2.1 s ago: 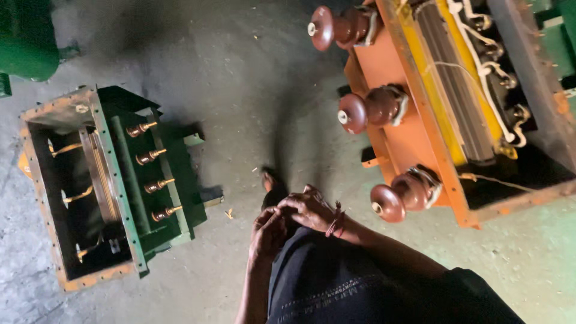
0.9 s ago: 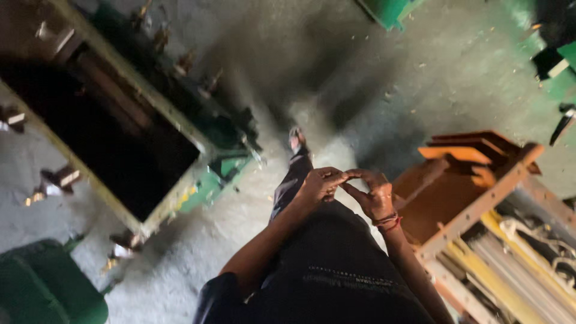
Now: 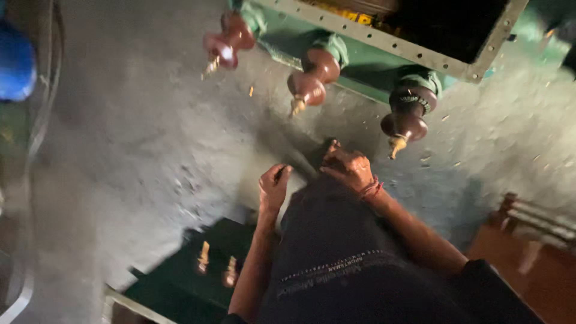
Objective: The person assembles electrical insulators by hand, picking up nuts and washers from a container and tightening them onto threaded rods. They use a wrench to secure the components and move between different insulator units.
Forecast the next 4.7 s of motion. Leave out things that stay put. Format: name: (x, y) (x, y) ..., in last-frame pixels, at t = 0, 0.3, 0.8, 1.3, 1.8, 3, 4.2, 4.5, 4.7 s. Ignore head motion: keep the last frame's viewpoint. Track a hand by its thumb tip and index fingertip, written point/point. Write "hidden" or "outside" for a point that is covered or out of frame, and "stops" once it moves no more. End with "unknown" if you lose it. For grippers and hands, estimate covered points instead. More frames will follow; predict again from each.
left hand: (289, 168)/(286, 170) (287, 107)/(288, 96) (290, 109)/(311, 103) (293, 105)/(310, 103) (293, 109)/(305, 106) (292, 107)/(309, 104) stops
right hand: (323, 170)/(327, 159) (314, 129)/(324, 124) (285, 129)/(291, 134) (287, 116)/(294, 121) (286, 118)/(291, 120) (287, 115)/(292, 122) (290, 116)/(291, 123) (294, 123)/(288, 126) (293, 122)/(292, 126)

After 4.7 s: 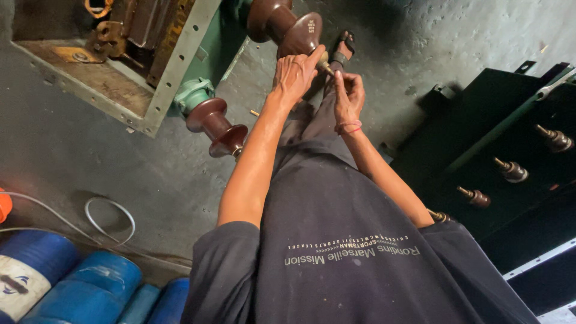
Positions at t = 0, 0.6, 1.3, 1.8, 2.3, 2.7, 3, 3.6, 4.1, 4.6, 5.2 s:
left hand: (315, 71)/(321, 45) (315, 71)/(321, 46) (315, 71)/(322, 43) (334, 91)/(336, 82) (334, 81)/(330, 80) (328, 73)/(326, 78) (328, 73)/(326, 79) (327, 76)/(327, 76) (330, 81)/(334, 79) (335, 76)/(345, 82) (336, 73)/(342, 79)
right hand: (337, 74)/(338, 78) (331, 80)/(339, 78) (343, 73)/(330, 91) (341, 85)/(332, 95) (334, 84)/(342, 75) (332, 82)/(341, 77) (332, 81)/(343, 77) (336, 73)/(340, 84) (344, 66)/(327, 82) (364, 82)/(361, 99) (362, 83)/(366, 95)

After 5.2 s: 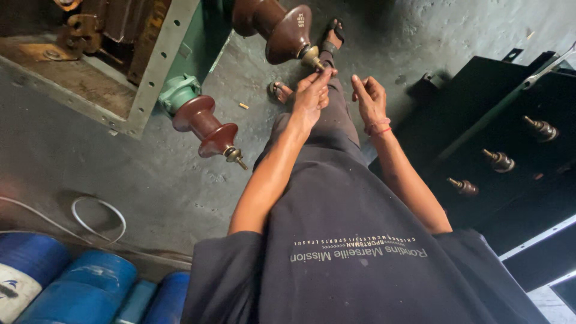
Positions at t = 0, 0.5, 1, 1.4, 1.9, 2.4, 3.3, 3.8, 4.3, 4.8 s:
small brass nut: hidden hidden hidden (323, 144) (294, 182) (250, 172) (244, 161) hidden hidden hidden
left hand: (327, 69)/(334, 75) (325, 72)/(336, 74) (308, 83)/(335, 87) (308, 126)/(331, 117) (288, 174)/(297, 175) (232, 173)/(234, 164) (235, 166)/(238, 162) (246, 170)/(250, 159) (247, 163)/(247, 161) (245, 172)/(246, 171)
right hand: (354, 78)/(358, 90) (359, 90)/(363, 101) (355, 120)/(359, 125) (318, 156)/(325, 145) (291, 192)/(292, 182) (249, 177)/(254, 170) (249, 161)/(253, 164) (265, 164)/(268, 169) (274, 178)/(278, 181) (289, 205)/(295, 207)

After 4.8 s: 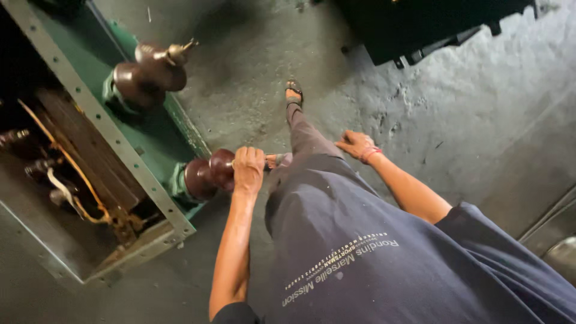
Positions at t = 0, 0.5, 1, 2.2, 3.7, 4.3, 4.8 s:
left hand: (261, 159)/(260, 158) (254, 170)/(260, 163) (242, 164)/(244, 169) (269, 132)/(257, 139) (267, 13)/(271, 22) outside (575, 99)/(571, 107)
right hand: (335, 144)/(345, 141) (365, 144)/(373, 143) (434, 131)/(440, 134) outside outside outside/(405, 4) outside

